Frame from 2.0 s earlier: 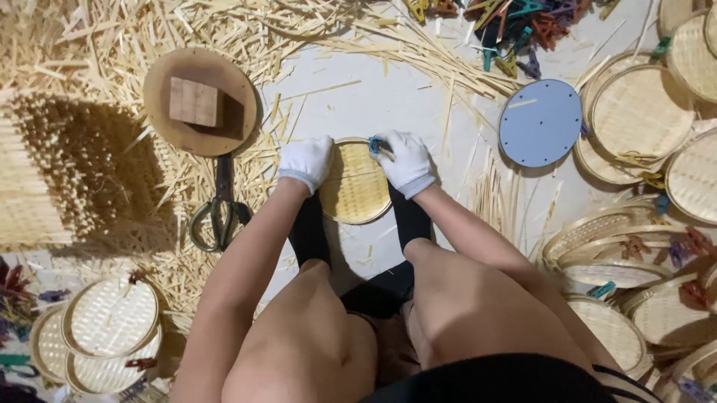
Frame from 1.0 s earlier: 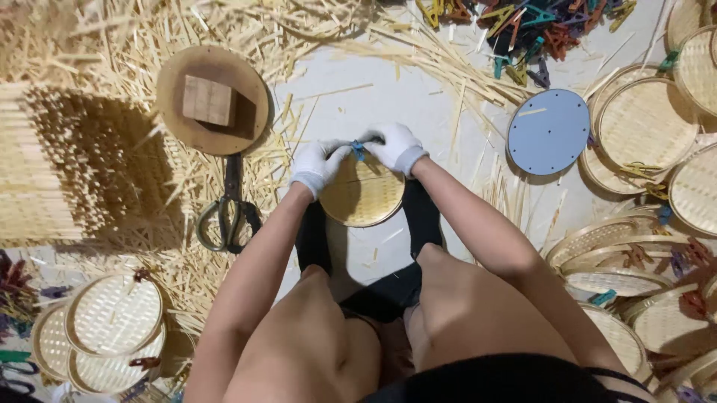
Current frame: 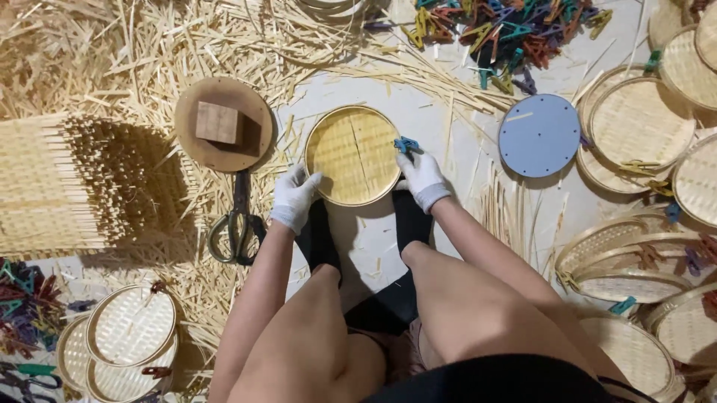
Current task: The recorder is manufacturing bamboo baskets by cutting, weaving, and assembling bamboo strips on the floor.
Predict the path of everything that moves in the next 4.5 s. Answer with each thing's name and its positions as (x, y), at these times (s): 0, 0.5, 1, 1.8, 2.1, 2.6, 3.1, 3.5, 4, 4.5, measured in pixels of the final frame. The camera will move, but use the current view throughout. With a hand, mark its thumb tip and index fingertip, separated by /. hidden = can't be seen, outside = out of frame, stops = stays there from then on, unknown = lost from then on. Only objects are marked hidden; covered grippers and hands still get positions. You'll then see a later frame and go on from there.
round woven bamboo basket: (354, 156) (521, 64) hidden hidden hidden hidden hidden hidden hidden hidden
blue plastic clip: (407, 146) (592, 71) hidden hidden hidden hidden hidden hidden hidden hidden
square woven bamboo mat: (36, 185) (36, 185) outside (346, 179) (348, 183) (346, 180) (346, 186) (346, 185) (349, 182) (353, 178)
round wooden mold with block handle: (223, 124) (223, 124) (223, 124) (223, 124) (233, 133) (350, 193) (348, 189) (348, 186) stops
left hand: (320, 176)/(321, 164) (193, 169)/(188, 156) (71, 209)/(72, 187) (315, 199)/(320, 173) (252, 143)/(195, 107) (358, 206)/(334, 167) (362, 204)/(338, 163) (361, 203)/(338, 160) stops
right hand: (398, 157)/(395, 150) (525, 137)/(535, 105) (647, 77)/(639, 69) (385, 168)/(374, 156) (381, 187)/(379, 175) (395, 173)/(389, 172) (390, 182)/(391, 177) (390, 183)/(386, 181) (394, 179)/(396, 174) (395, 169)/(387, 171)

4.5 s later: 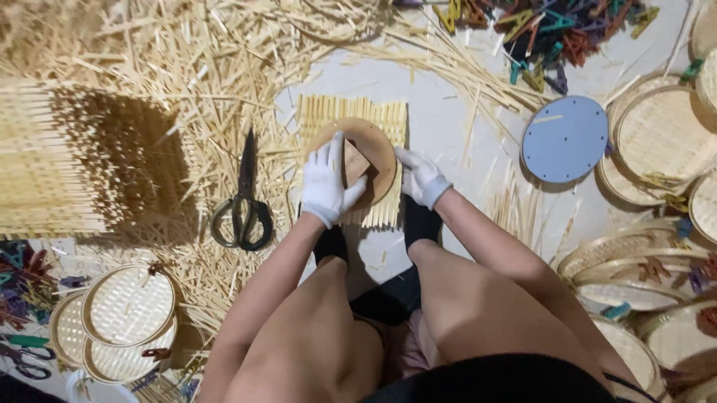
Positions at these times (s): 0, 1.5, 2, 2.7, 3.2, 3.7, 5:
square woven bamboo mat: (353, 160) (357, 150) (354, 150) (357, 145) (353, 137) (356, 141) (350, 160)
left hand: (362, 181)/(337, 132) (346, 186)/(357, 155) (346, 187)/(355, 154) (344, 181)/(360, 152) (370, 204)/(361, 152) (370, 200)/(362, 155) (328, 170)/(304, 161)
right hand: (397, 150)/(388, 151) (409, 161)/(406, 131) (406, 152)/(410, 140) (401, 160)/(389, 140) (371, 203)/(378, 146) (362, 170)/(360, 121) (386, 159)/(408, 143)

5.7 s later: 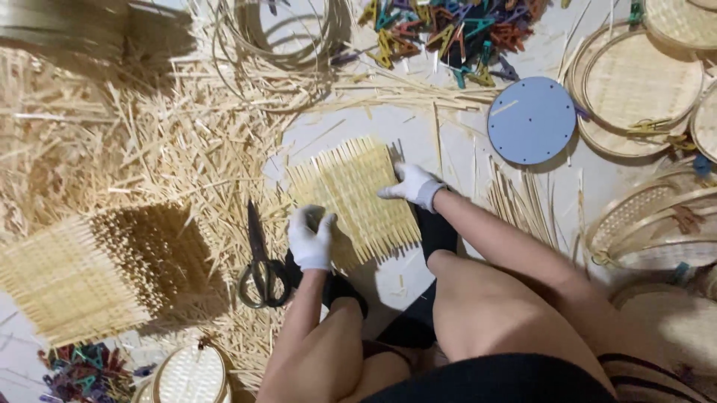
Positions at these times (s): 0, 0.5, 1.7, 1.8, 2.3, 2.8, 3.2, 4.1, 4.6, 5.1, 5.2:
thin bamboo hoop: hidden hidden (325, 167) (328, 175) (341, 205) (341, 197) (341, 199) (347, 210) (352, 219) (355, 230) (354, 227)
left hand: (334, 217)/(318, 214) (341, 216)/(354, 200) (304, 198)/(285, 176) (298, 205)/(281, 181) (302, 214)/(290, 198) (302, 209)/(291, 199) (300, 209)/(289, 197) (303, 215)/(293, 196) (309, 228)/(302, 208) (315, 236)/(306, 217) (316, 230)/(306, 217)
right hand: (381, 194)/(392, 171) (377, 175)/(379, 158) (375, 206)/(366, 195) (378, 184)/(375, 166) (378, 170)/(379, 160) (375, 171)/(371, 158) (374, 176)/(371, 161) (377, 179)/(375, 166) (388, 190)/(386, 177) (386, 198)/(385, 187) (376, 194)/(377, 185)

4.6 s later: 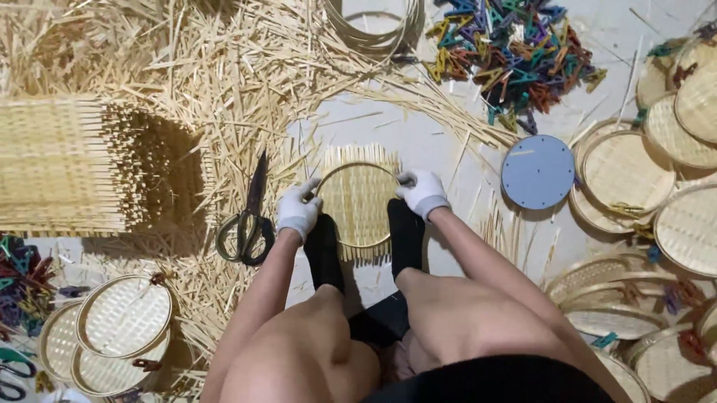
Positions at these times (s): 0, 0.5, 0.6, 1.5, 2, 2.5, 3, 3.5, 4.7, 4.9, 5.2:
square woven bamboo mat: (358, 204) (358, 204) (358, 204) (367, 213) (366, 209) (365, 207) (371, 210) (361, 206) (359, 210) (361, 214) (358, 217)
left hand: (318, 200)/(316, 180) (321, 208)/(318, 189) (324, 203)/(319, 188) (345, 174)/(348, 159) (343, 165)/(348, 158) (344, 162)/(344, 158) (377, 246)/(378, 254) (354, 231)/(353, 239) (340, 174)/(341, 167) (339, 175)/(341, 169) (339, 178)/(341, 176)
right hand: (398, 188)/(399, 176) (397, 192)/(398, 184) (390, 185)/(392, 178) (368, 169)/(374, 160) (361, 152)/(369, 161) (362, 151)/(368, 161) (324, 179)/(332, 176) (321, 165)/(333, 164) (363, 167)/(356, 164) (354, 173)/(359, 162) (349, 167)/(358, 169)

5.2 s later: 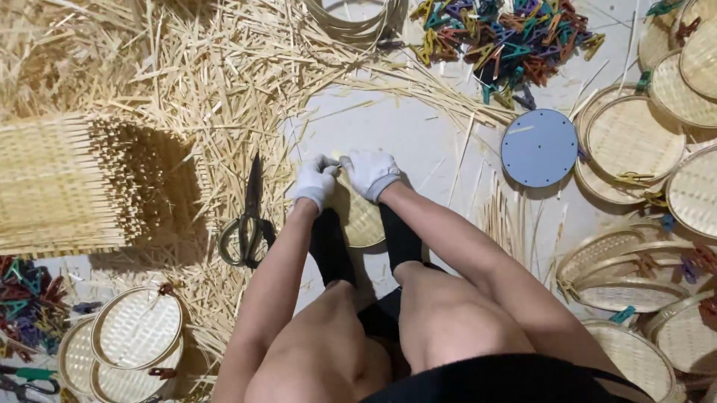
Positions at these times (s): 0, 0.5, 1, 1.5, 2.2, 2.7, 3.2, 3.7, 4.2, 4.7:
square woven bamboo mat: (358, 207) (364, 210) (367, 207) (370, 206) (372, 139) (386, 134) (402, 144) (378, 160) (362, 176) (381, 183)
round wooden mold with block handle: hidden hidden hidden hidden hidden (380, 124) (394, 132) (377, 158) (362, 175) (377, 181)
thin bamboo hoop: (360, 206) (365, 209) (368, 206) (370, 206) (379, 172) (386, 140) (402, 148) hidden hidden hidden
left hand: (335, 170)/(337, 168) (338, 171)/(339, 168) (329, 187)/(330, 178) (330, 184)/(328, 173) (343, 171)/(339, 126) (359, 158)/(350, 139) (374, 167)/(371, 150) (373, 209)/(379, 199) (283, 195)/(241, 178) (323, 229)/(313, 206)
right hand: (344, 159)/(353, 160) (348, 160)/(357, 167) (347, 158)/(355, 165) (353, 153)/(363, 162) (375, 158)/(372, 140) (405, 129)/(409, 120) (428, 135)/(430, 130) (412, 171)/(412, 169) (363, 184)/(374, 142) (361, 202)/(365, 156)

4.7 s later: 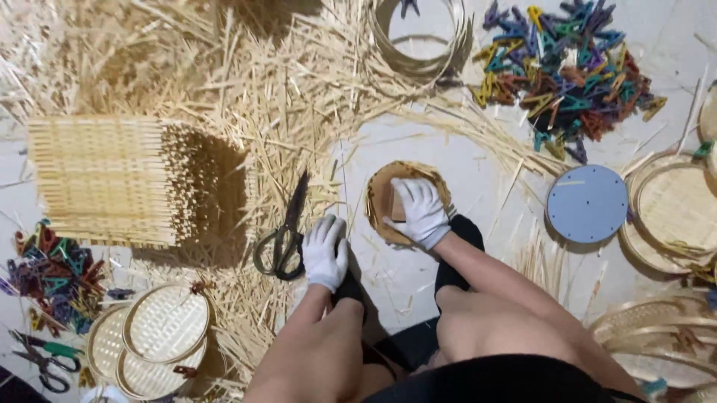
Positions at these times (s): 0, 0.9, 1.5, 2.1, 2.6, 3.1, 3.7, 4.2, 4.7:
square woven bamboo mat: (408, 204) (407, 196) (416, 188) (371, 170) (376, 189) (387, 197) (388, 190) (398, 193) (396, 194)
round wooden mold with block handle: (404, 201) (404, 194) (412, 185) (370, 168) (372, 176) (378, 181) (380, 182) (379, 188) (388, 177)
thin bamboo hoop: hidden hidden hidden hidden (378, 192) hidden hidden (405, 201) (404, 200)
large black scissors: (289, 229) (289, 229) (289, 229) (277, 225) (281, 247) (337, 236) (353, 241) (339, 252) (347, 243)
left hand: (345, 240)/(339, 217) (345, 242)/(346, 226) (345, 242)/(346, 225) (275, 259)/(259, 241) (285, 263)/(279, 257) (325, 255)/(323, 240) (342, 257)/(345, 237) (329, 262)/(328, 254) (334, 255)/(332, 246)
right hand: (386, 219)/(396, 176) (383, 210)/(395, 166) (387, 193)/(405, 152) (400, 206)/(395, 195) (394, 191)/(396, 167) (401, 208)/(388, 186) (410, 209)/(384, 195) (407, 206)/(413, 154) (413, 209)/(415, 170)

